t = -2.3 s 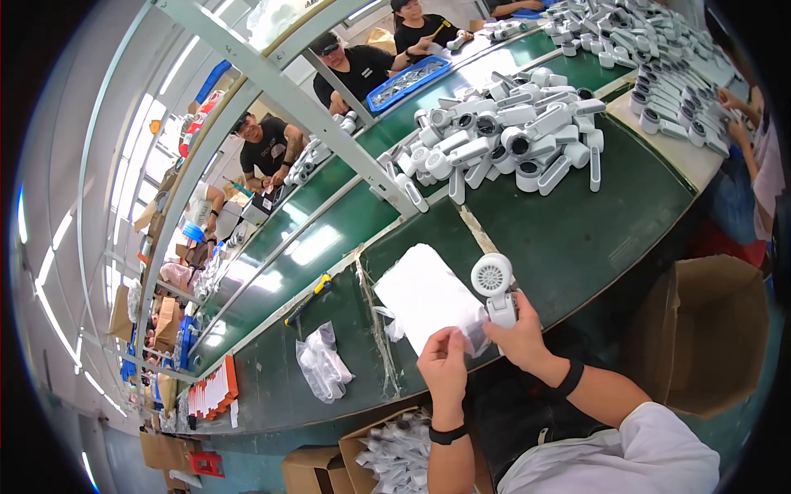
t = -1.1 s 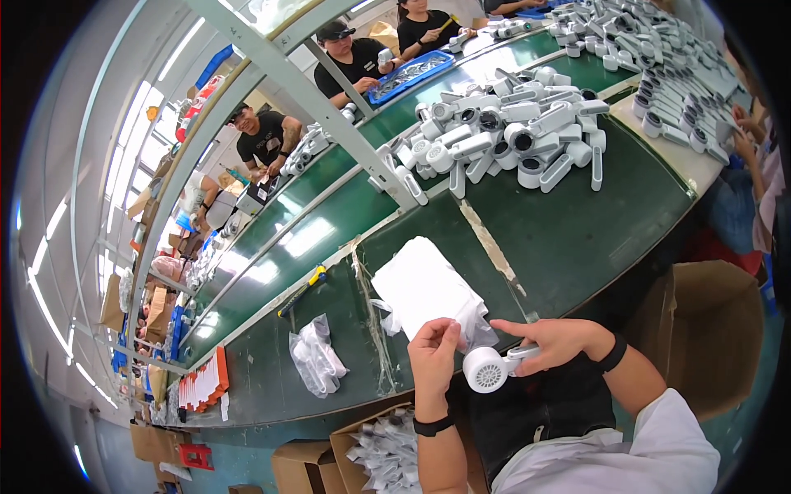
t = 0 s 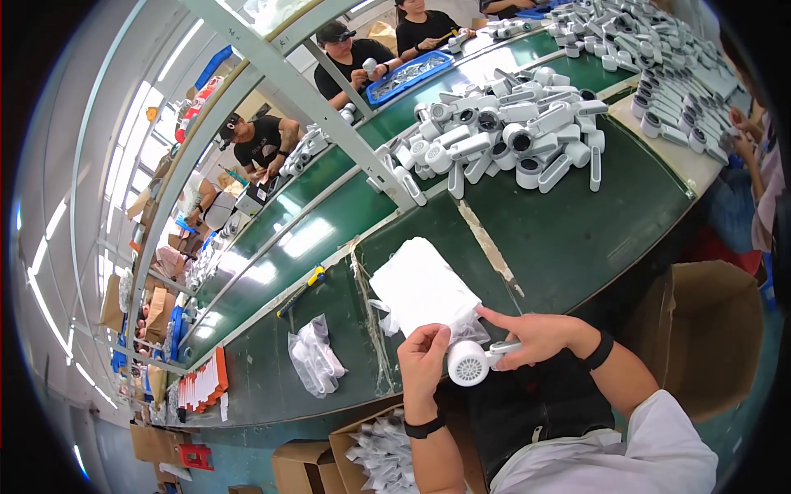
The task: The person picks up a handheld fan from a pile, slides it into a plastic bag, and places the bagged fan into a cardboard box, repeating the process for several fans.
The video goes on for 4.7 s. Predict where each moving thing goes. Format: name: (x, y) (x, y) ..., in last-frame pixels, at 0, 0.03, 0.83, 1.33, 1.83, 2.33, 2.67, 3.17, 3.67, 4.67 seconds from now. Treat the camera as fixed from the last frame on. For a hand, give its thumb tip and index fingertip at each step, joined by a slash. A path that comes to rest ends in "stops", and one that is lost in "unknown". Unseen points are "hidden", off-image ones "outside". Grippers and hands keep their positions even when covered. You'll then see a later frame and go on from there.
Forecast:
white handheld fan: (478, 361) (477, 360) (478, 327) (474, 321) (457, 321) (406, 368) (305, 401) (296, 374) stops
clear plastic bag: (455, 316) (455, 316) (452, 318) (461, 321) (467, 333) (423, 370) (318, 402) (296, 377) stops
left hand: (445, 329)/(444, 326) (446, 329)/(444, 326) (444, 329)/(444, 327) (492, 349)/(488, 344) (469, 352)/(459, 331) (446, 390)/(441, 364) (340, 418)/(329, 411) (310, 392)/(301, 394) (309, 398)/(301, 394) (320, 408)/(310, 408)
right hand: (502, 364)/(481, 317) (500, 362)/(479, 314) (498, 341)/(483, 307) (489, 334)/(485, 298) (475, 335)/(470, 311) (474, 355)/(468, 348) (492, 340)/(491, 335) (509, 316)/(508, 314) (511, 316)/(510, 314) unknown

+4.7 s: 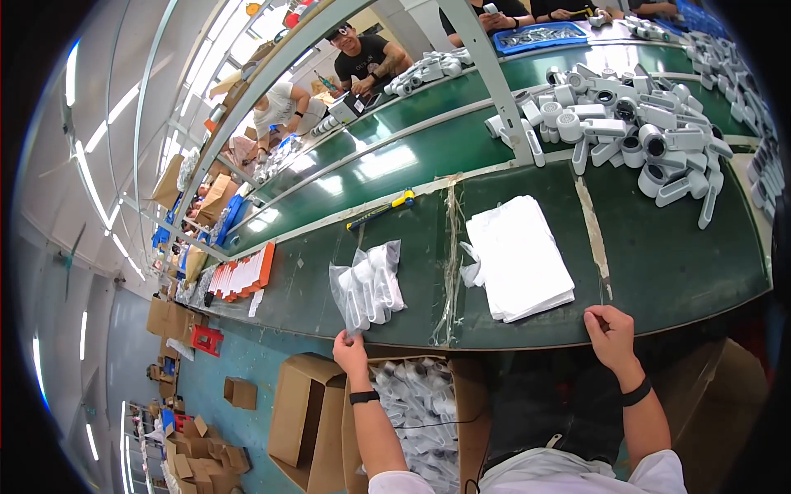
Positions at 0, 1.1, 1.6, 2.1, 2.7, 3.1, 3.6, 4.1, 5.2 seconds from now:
white handheld fan with black face: (714, 191) (714, 191) (714, 191) (711, 188) (724, 230) (698, 264) (706, 277) (645, 302) (632, 305)
left hand: (357, 334)/(346, 331) (363, 327)/(344, 322) (442, 311)/(440, 306) (446, 307)/(447, 306) (449, 306)/(449, 304) (526, 297)/(522, 280) (522, 285)/(519, 280) (524, 293)/(520, 289) (510, 282)/(511, 271)

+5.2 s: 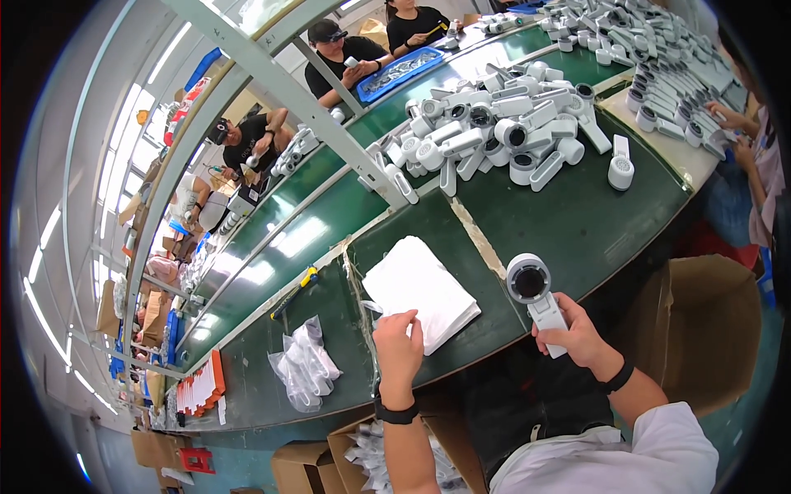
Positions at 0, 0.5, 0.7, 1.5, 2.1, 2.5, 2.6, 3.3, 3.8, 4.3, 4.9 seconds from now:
white handheld fan with black face: (535, 293) (531, 301) (513, 330) (476, 330) (489, 278) (498, 350) (490, 354) (478, 323) (466, 318) (424, 348) (398, 353)
clear plastic bag: (419, 293) (419, 292) (418, 293) (423, 302) (437, 308) (442, 313) (443, 314) (458, 320) (472, 325) (438, 347) (412, 353)
left hand: (417, 319)/(414, 309) (411, 313)/(409, 307) (420, 313)/(418, 306) (426, 325)/(427, 321) (430, 322)/(433, 317) (455, 324)/(455, 320) (456, 328)/(457, 323) (472, 343)/(472, 338) (467, 353)/(457, 336) (458, 373)/(455, 341) (443, 375)/(427, 347)
right hand: (540, 336)/(539, 306) (537, 344)/(534, 314) (531, 361)/(520, 331) (492, 366)/(480, 330) (489, 318)/(495, 298) (529, 361)/(510, 310) (520, 359)/(499, 306) (497, 341)/(486, 318) (484, 333)/(477, 307) (490, 326)/(482, 319) (464, 350)/(460, 336)

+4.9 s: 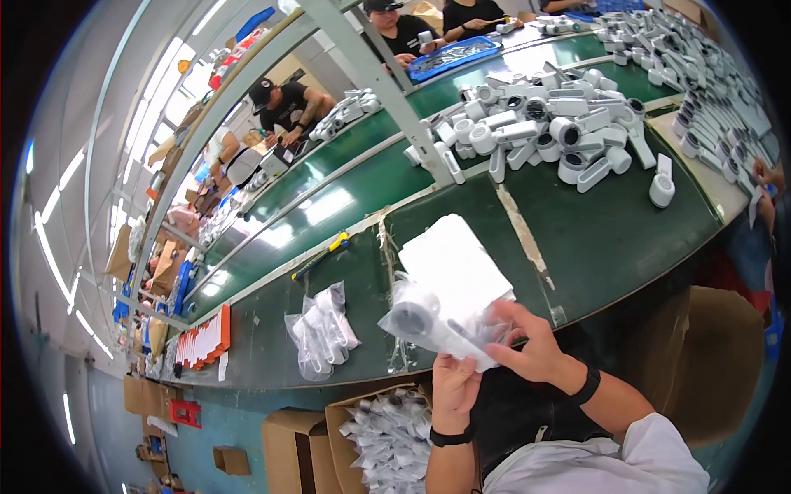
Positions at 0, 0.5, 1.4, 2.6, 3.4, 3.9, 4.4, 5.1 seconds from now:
white handheld fan: (304, 343) (304, 343) (304, 343) (304, 343) (309, 332) (309, 330) (304, 331) (330, 483)
clear plastic bag: (304, 346) (304, 346) (304, 346) (304, 346) (306, 334) (309, 332) (304, 333) (331, 485)
white handheld fan with black face: (431, 327) (352, 322) (361, 303) (354, 300) (354, 305) (352, 306) (348, 310) (343, 459)
clear plastic bag: (445, 330) (358, 325) (363, 308) (354, 304) (356, 313) (353, 315) (351, 317) (346, 461)
bunch of bagged white fans: (329, 326) (329, 326) (329, 326) (329, 326) (332, 316) (332, 316) (328, 318) (334, 465)
left hand: (471, 357)/(458, 327) (384, 344)/(362, 336) (370, 337)/(352, 331) (367, 327)/(347, 319) (360, 327)/(323, 318) (353, 327)/(326, 324) (348, 328)/(325, 326) (360, 464)/(345, 479)
right hand: (498, 334)/(497, 319) (505, 337)/(505, 333) (515, 327)/(514, 323) (516, 327)/(513, 323) (517, 328)/(515, 323) (518, 329)/(516, 324) (522, 326)/(519, 324) (530, 321)/(528, 319)

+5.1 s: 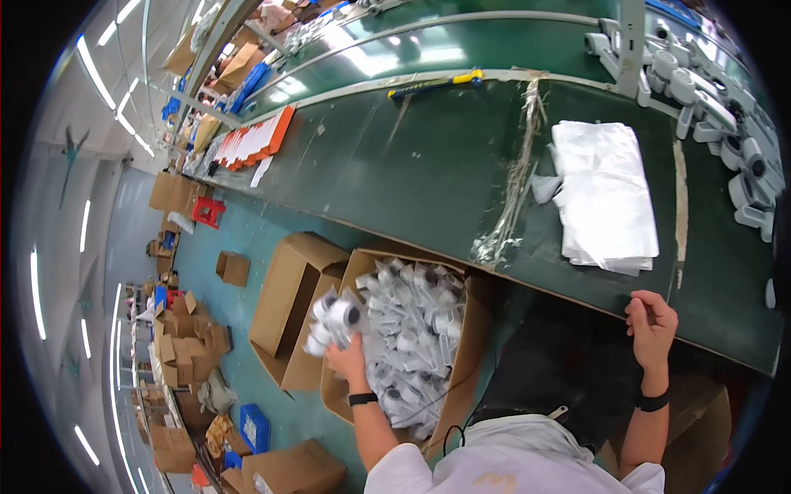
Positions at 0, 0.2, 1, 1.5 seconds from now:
white handheld fan: (319, 342) (349, 391) (354, 380) hidden
clear plastic bag: (319, 345) (349, 394) (354, 383) hidden
white handheld fan with black face: (346, 321) (363, 366) (376, 371) hidden
clear plastic bag: (347, 325) (363, 370) (377, 374) hidden
bunch of bagged white fans: (332, 324) (355, 375) (365, 375) hidden
left hand: (360, 334)/(336, 342) (375, 375)/(362, 386) (376, 373)/(369, 381) (409, 270)/(404, 258)

